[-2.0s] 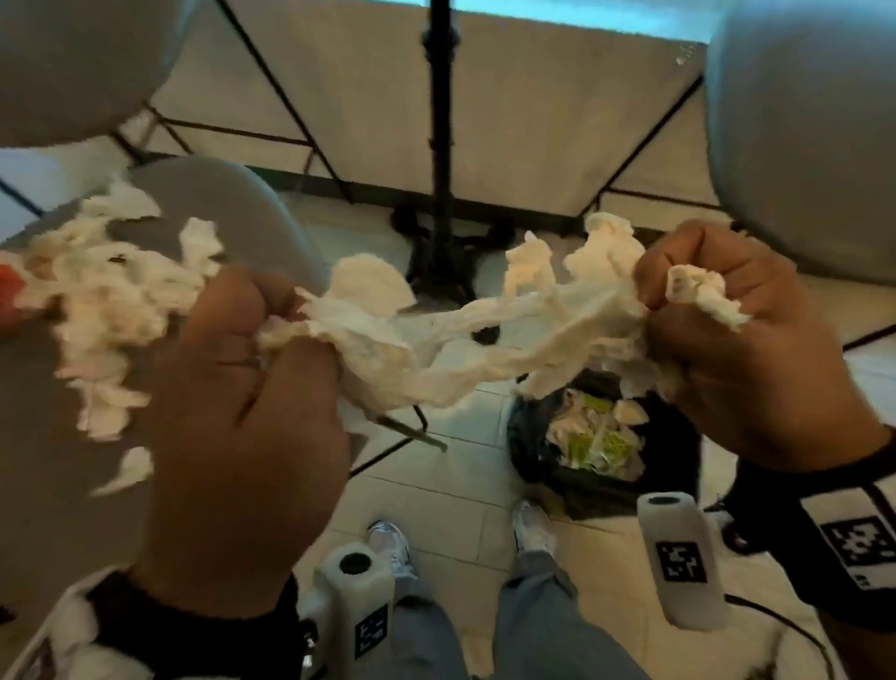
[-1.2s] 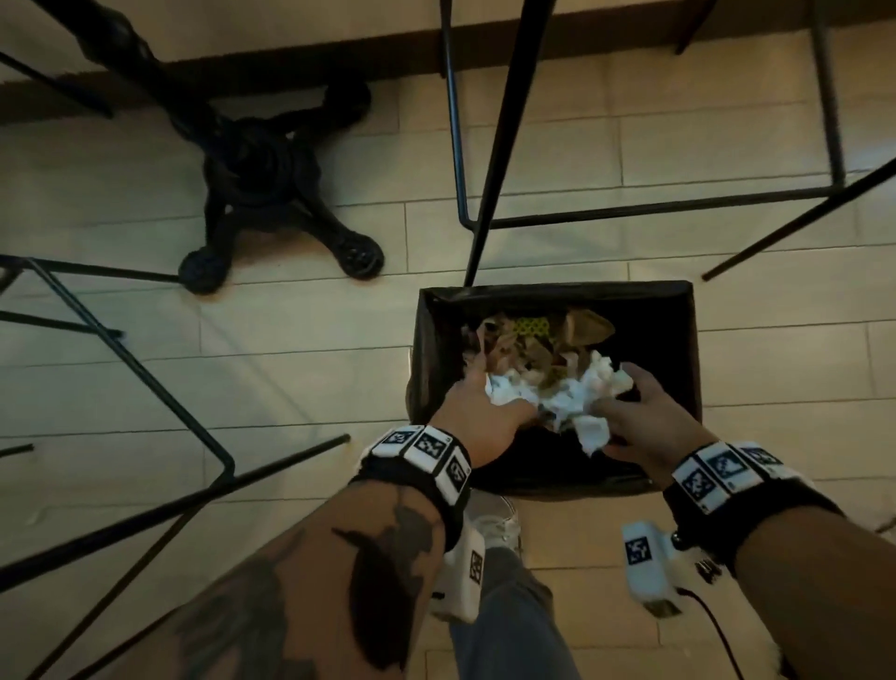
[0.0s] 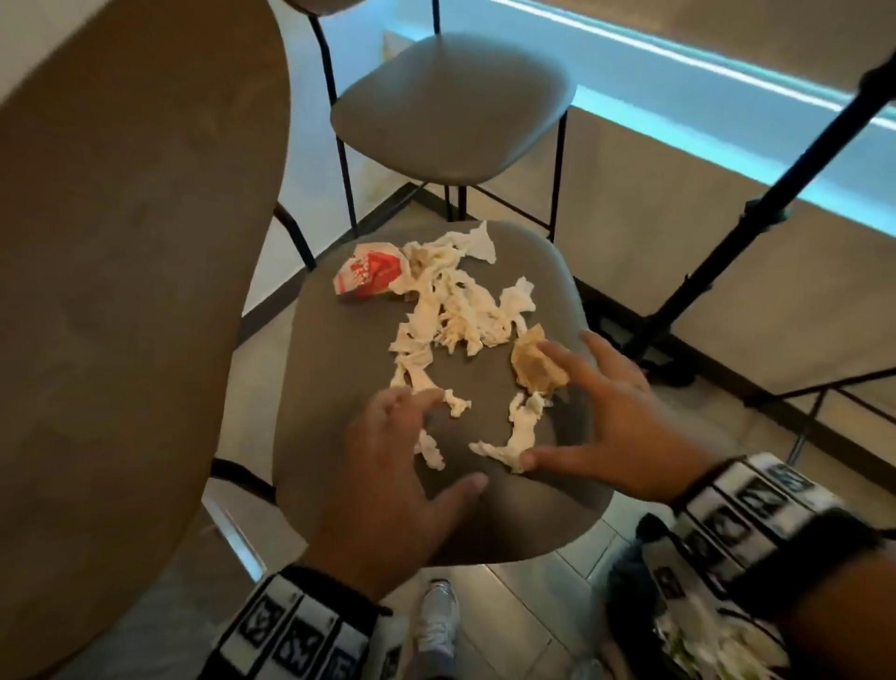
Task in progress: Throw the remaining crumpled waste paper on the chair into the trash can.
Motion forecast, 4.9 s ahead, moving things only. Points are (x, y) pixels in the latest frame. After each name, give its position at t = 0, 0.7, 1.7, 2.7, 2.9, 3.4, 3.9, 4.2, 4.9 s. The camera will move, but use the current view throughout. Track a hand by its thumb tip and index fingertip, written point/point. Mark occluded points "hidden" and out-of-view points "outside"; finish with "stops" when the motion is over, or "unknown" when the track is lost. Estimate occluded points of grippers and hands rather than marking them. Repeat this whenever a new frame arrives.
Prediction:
bunch of crumpled white and tan paper: (469, 336) (474, 338) (467, 356) (578, 387) (736, 460) outside outside (775, 653) hidden
left hand: (488, 482)/(453, 393) (436, 393)/(440, 377) (444, 401)/(422, 376) (505, 377)/(486, 400) (637, 441)/(614, 472) (871, 669)/(865, 673) (768, 674)/(744, 653) outside/(745, 609) (629, 585)/(623, 539)
right hand: (526, 462)/(538, 342) (517, 403)/(514, 401) (495, 375)/(497, 362) (617, 383)/(637, 399) (781, 476)/(794, 488) outside outside outside (688, 508)/(681, 492)

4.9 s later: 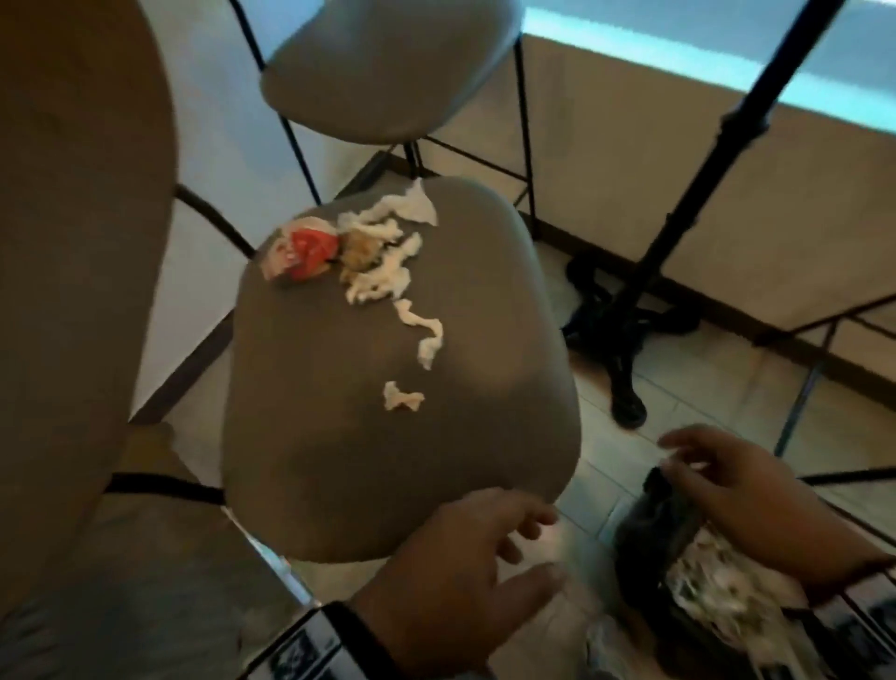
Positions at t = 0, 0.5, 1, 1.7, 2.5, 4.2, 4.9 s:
twisted white tissue scraps: (396, 292) (396, 292) (407, 357) (441, 377) (790, 539) hidden hidden
white tissue piece: (399, 208) (399, 208) (410, 263) (465, 302) outside hidden hidden
left hand: (570, 569)/(568, 517) (361, 492)/(357, 450) (422, 440)/(381, 340) (412, 384)/(414, 366) (788, 505)/(793, 519) unknown
right hand: (657, 471)/(650, 454) (346, 278)/(354, 189) (387, 270)/(387, 263) (450, 315)/(452, 317) outside unknown

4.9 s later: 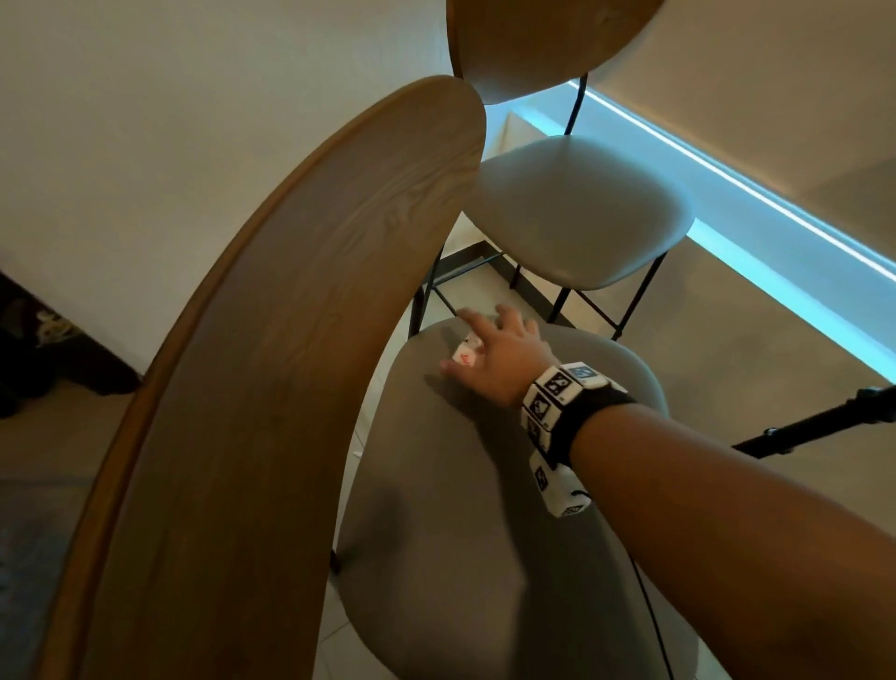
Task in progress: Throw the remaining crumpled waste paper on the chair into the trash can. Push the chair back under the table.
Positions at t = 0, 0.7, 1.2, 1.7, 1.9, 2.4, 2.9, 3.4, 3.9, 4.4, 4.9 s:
grey chair with wooden backrest: (497, 505) (497, 505) (497, 505) (497, 505) (497, 505) (497, 505) (497, 505) (527, 538) (595, 611) outside outside

